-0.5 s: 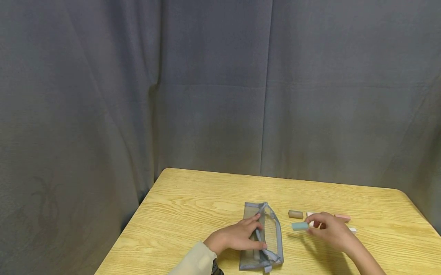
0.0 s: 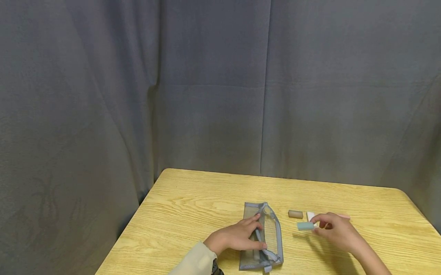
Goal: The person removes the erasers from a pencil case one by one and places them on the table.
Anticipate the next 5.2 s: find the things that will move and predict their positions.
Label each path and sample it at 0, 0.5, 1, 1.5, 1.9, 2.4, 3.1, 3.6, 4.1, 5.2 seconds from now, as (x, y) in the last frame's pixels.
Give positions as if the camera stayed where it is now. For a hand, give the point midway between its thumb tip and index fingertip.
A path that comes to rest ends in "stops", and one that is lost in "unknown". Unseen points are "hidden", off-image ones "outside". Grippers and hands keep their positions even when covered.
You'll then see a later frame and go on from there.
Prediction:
teal eraser: (306, 226) (310, 228) (317, 229) (323, 231) (329, 232) (334, 233) (341, 237) (344, 239) (346, 240) hidden
right hand: (307, 223) (311, 225) (318, 227) (324, 227) (329, 228) (334, 228) (340, 230) (342, 232) (342, 235) (322, 225)

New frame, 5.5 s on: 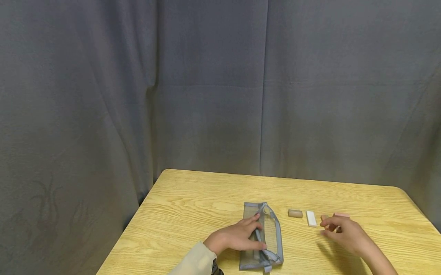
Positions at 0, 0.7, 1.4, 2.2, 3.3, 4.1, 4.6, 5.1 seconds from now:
right hand: (315, 225) (300, 226) (292, 226) (282, 232) (270, 246) (267, 243) stops

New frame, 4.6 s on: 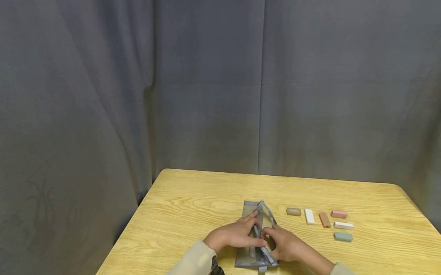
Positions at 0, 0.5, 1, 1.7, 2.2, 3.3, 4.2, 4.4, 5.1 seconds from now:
black eraser: hidden (267, 246) (270, 246) (272, 246) (278, 241) (297, 241) (309, 240) (311, 240) (317, 237)
right hand: (268, 242) (265, 242) (270, 241) (272, 241) (277, 235) (293, 236) (305, 236) (308, 236) (313, 233)

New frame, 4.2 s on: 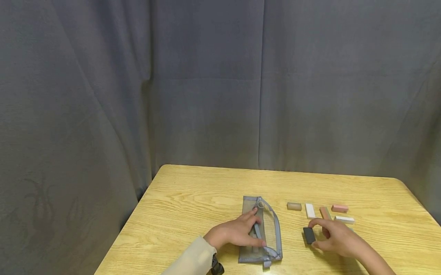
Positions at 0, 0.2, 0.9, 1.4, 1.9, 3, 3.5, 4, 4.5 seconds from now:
black eraser: (309, 235) (311, 235) (317, 233) stops
left hand: (262, 228) (262, 228) (262, 225) (264, 223) (266, 220) (264, 219) (263, 218) (262, 214) (259, 214)
right hand: (306, 231) (308, 231) (314, 228) (315, 226) (302, 224) (269, 225) (268, 228) (267, 225) (258, 230)

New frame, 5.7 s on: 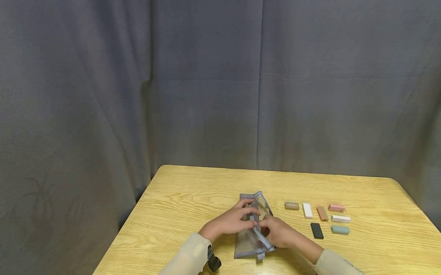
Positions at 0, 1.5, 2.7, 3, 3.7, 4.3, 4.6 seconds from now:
cream eraser: hidden (278, 232) (301, 222) (310, 222) (331, 232) (333, 242) (332, 245)
gray mesh pencil case: (255, 225) (255, 227) (247, 229) stops
left hand: (258, 213) (255, 229) (248, 225) unknown
right hand: (256, 232) (273, 227) (296, 217) (303, 217) (325, 224) (329, 232) (327, 236)

